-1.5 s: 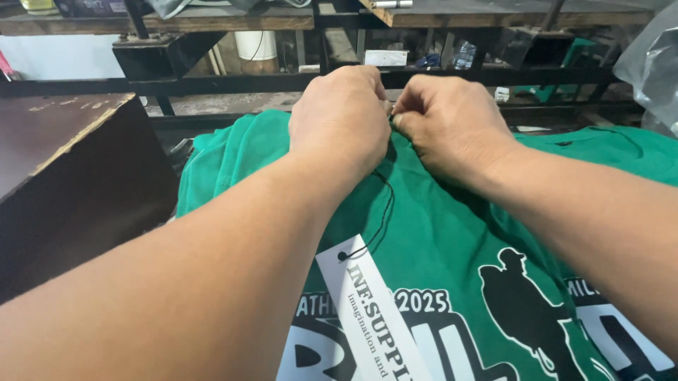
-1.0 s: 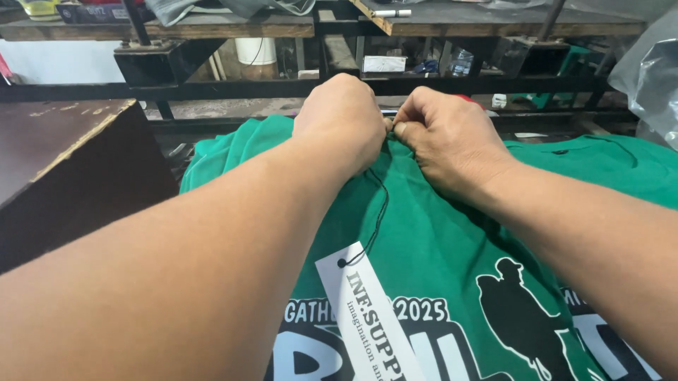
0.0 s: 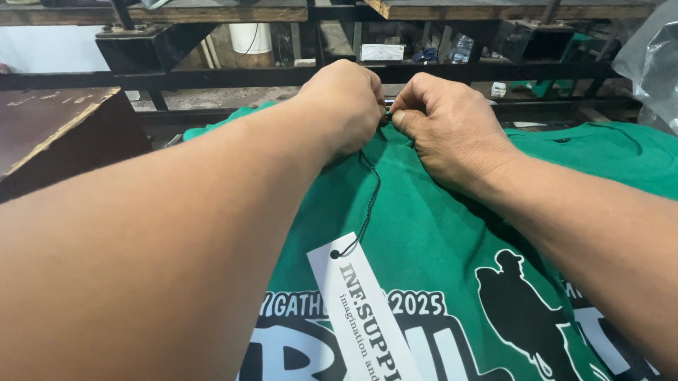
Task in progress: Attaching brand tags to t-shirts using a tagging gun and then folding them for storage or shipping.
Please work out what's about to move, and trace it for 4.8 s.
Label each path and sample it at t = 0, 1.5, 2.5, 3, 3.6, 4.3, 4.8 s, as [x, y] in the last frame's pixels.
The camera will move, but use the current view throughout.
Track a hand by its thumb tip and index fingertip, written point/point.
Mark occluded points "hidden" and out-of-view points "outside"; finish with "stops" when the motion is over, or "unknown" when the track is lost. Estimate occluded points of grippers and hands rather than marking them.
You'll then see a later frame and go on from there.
left hand: [373, 118]/[382, 120] [351, 123]/[351, 137] [335, 123]/[343, 134] [337, 125]/[344, 135] [334, 125]/[337, 143] [354, 118]/[361, 123] [350, 123]/[358, 129]

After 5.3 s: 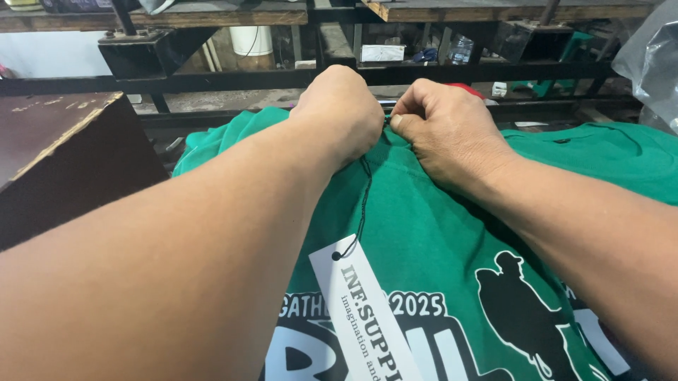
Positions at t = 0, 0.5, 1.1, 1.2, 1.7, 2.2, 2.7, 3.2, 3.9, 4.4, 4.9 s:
left hand: [348, 124]/[355, 139] [319, 126]/[327, 143] [327, 128]/[336, 140] [327, 130]/[336, 141] [323, 130]/[333, 146] [330, 131]/[339, 146] [330, 128]/[334, 144] [333, 128]/[334, 143] [325, 127]/[329, 141] [324, 126]/[328, 139] [331, 125]/[335, 139]
right hand: [398, 120]/[397, 124] [399, 118]/[397, 122] [399, 113]/[393, 119] [399, 113]/[393, 119] [397, 119]/[396, 124] [400, 125]/[393, 119] [398, 129]/[394, 128] [398, 119]/[389, 123] [411, 129]/[399, 119] [399, 132]/[396, 132] [403, 114]/[397, 126]

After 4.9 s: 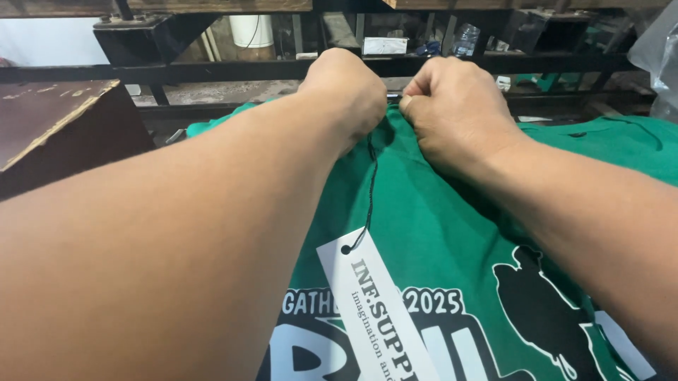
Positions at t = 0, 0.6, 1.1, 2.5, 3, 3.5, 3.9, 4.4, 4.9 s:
left hand: [339, 116]/[342, 131] [337, 118]/[339, 133] [337, 120]/[354, 125] [327, 118]/[338, 134] [327, 121]/[338, 135] [329, 121]/[338, 134] [331, 120]/[340, 134] [342, 122]/[353, 134] [347, 120]/[353, 140]
right hand: [415, 105]/[409, 117] [408, 107]/[406, 113] [408, 108]/[405, 112] [408, 108]/[406, 114] [407, 107]/[406, 115] [408, 107]/[405, 113] [407, 108]/[406, 114] [403, 112]/[400, 114] [402, 112]/[402, 117]

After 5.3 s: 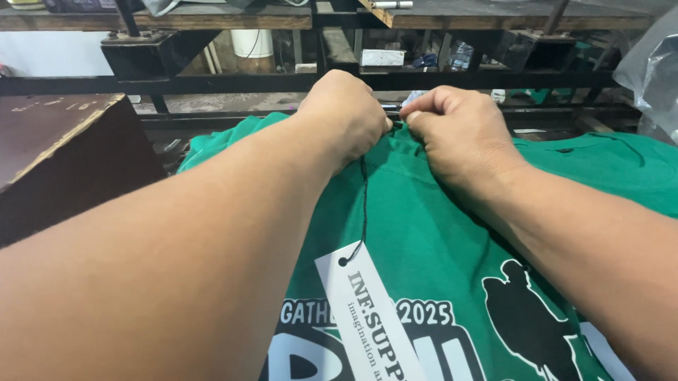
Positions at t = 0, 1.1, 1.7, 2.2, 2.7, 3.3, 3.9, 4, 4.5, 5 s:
left hand: [341, 136]/[365, 143] [337, 134]/[356, 127] [339, 135]/[353, 128] [359, 128]/[365, 129] [355, 124]/[356, 140] [361, 119]/[358, 133] [392, 118]/[378, 114] [383, 121]/[377, 115] [360, 116]/[358, 129] [354, 117]/[366, 130]
right hand: [415, 124]/[400, 121] [407, 128]/[404, 134] [412, 135]/[410, 133] [404, 132]/[403, 134] [406, 130]/[404, 128] [408, 121]/[407, 131] [418, 139]/[408, 131] [419, 139]/[408, 133] [413, 137]/[409, 132] [408, 125]/[410, 138]

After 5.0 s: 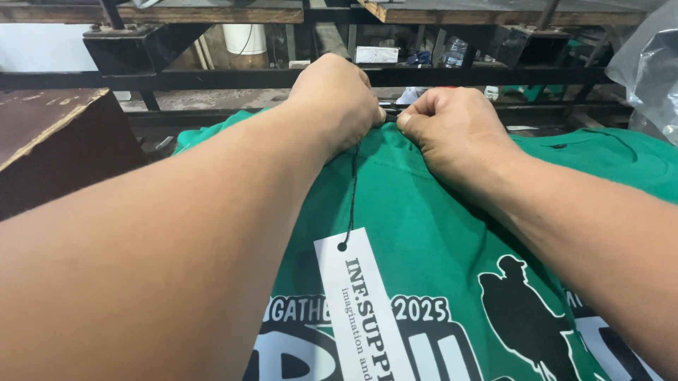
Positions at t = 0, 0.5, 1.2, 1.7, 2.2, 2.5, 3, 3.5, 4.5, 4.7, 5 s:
left hand: [348, 115]/[360, 128] [332, 124]/[350, 134] [351, 121]/[360, 125] [377, 131]/[386, 121] [392, 119]/[388, 117] [366, 118]/[363, 123] [381, 123]/[376, 121] [360, 122]/[373, 129] [348, 115]/[356, 128] [353, 112]/[360, 126] [361, 117]/[370, 118]
right hand: [403, 122]/[404, 135] [404, 123]/[404, 136] [403, 122]/[404, 134] [400, 126]/[398, 132] [404, 129]/[403, 127] [399, 124]/[401, 131] [402, 123]/[402, 131] [398, 127]/[397, 133] [399, 118]/[403, 124] stops

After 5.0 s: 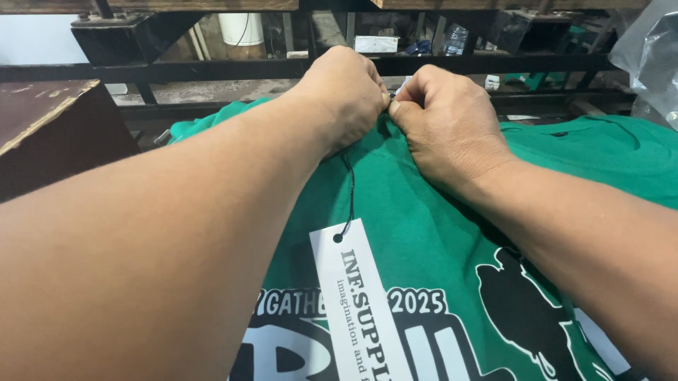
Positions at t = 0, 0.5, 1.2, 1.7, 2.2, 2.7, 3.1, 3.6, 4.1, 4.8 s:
left hand: [359, 106]/[368, 107] [366, 107]/[372, 108] [383, 105]/[378, 105] [376, 107]/[383, 109] [368, 113]/[382, 106] [371, 104]/[378, 107] [377, 105]/[383, 101] [370, 118]/[355, 94] [362, 112]/[357, 108] [374, 114]/[373, 110]
right hand: [397, 104]/[399, 110] [401, 103]/[399, 110] [397, 96]/[403, 99] [403, 98]/[405, 103] [410, 99]/[406, 108] [408, 95]/[407, 105] [412, 100]/[410, 110] [413, 123]/[404, 112] [403, 113]/[401, 112] [402, 107]/[400, 111]

